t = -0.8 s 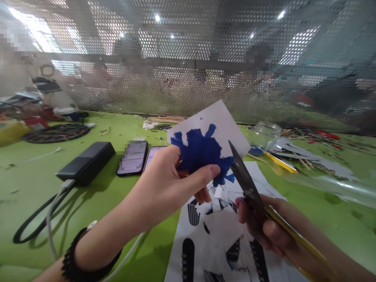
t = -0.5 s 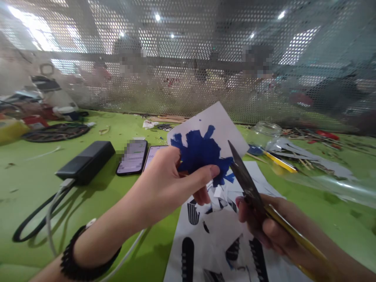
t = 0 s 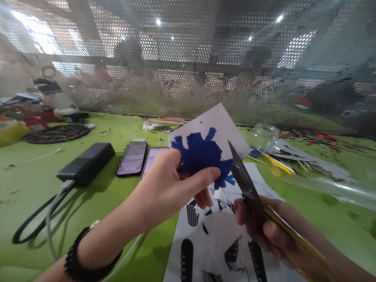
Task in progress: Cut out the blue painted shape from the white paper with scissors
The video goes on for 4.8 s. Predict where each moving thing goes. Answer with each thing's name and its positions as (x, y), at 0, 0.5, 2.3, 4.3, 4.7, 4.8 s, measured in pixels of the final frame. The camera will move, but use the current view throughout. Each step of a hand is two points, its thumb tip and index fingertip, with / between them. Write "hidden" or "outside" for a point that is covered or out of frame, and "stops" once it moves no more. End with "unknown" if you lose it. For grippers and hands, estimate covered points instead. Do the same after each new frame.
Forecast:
white paper with blue painted shape: (207, 146) (208, 154) (245, 137) (228, 139) stops
left hand: (224, 176)/(207, 183) (225, 188)/(203, 200) (216, 153)/(200, 173) (221, 158)/(211, 183) (222, 156)/(209, 181) (221, 155)/(208, 181)
right hand: (260, 218)/(238, 223) (255, 219)/(242, 231) (247, 220)/(240, 235) unknown

